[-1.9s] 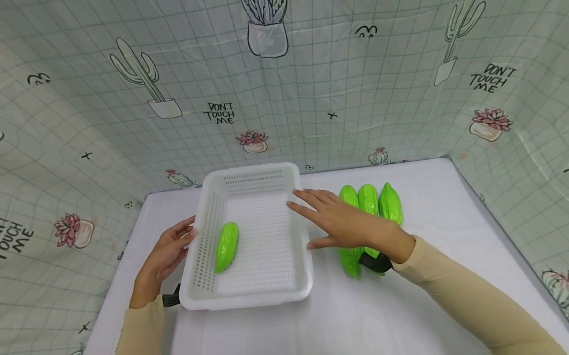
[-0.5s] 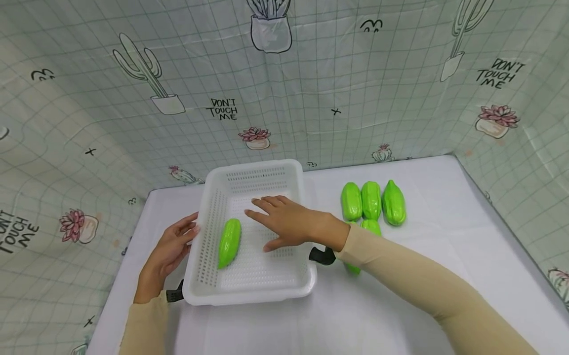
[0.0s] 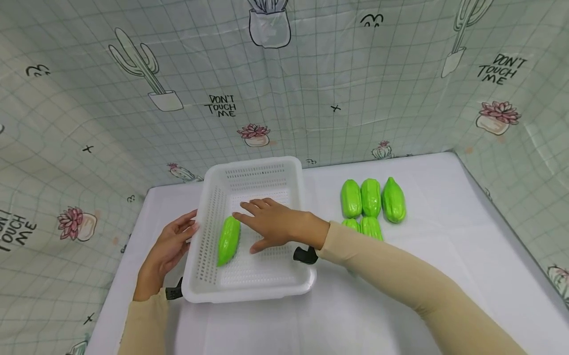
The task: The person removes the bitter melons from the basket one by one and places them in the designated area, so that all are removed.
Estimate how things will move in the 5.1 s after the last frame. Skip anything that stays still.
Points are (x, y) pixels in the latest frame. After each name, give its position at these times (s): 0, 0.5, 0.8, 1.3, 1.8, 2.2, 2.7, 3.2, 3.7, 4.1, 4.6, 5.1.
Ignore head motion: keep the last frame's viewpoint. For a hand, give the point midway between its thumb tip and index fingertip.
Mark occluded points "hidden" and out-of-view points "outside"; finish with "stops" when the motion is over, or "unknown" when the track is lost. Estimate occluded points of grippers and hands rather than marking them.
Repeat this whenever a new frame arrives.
green bitter melon: (229, 241) (229, 241) (229, 241) (227, 241) (229, 242) (230, 242) (230, 240) (233, 238) (243, 230) (254, 222) (274, 213) (295, 211)
right hand: (245, 232) (238, 234) (233, 234) (230, 237) (228, 242) (229, 244) (228, 244) (231, 243) (240, 235) (250, 227) (271, 219) (291, 218)

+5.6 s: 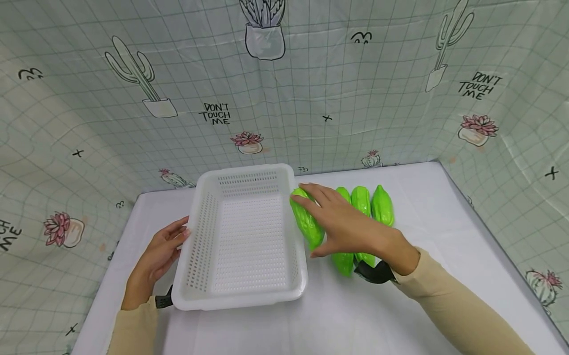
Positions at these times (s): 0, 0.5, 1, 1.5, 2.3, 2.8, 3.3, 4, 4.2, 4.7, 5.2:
green bitter melon: (308, 219) (331, 224) (352, 230) (371, 234) (389, 245) (393, 251) (391, 253) stops
right hand: (303, 227) (325, 231) (346, 236) (363, 239) (380, 249) (384, 255) stops

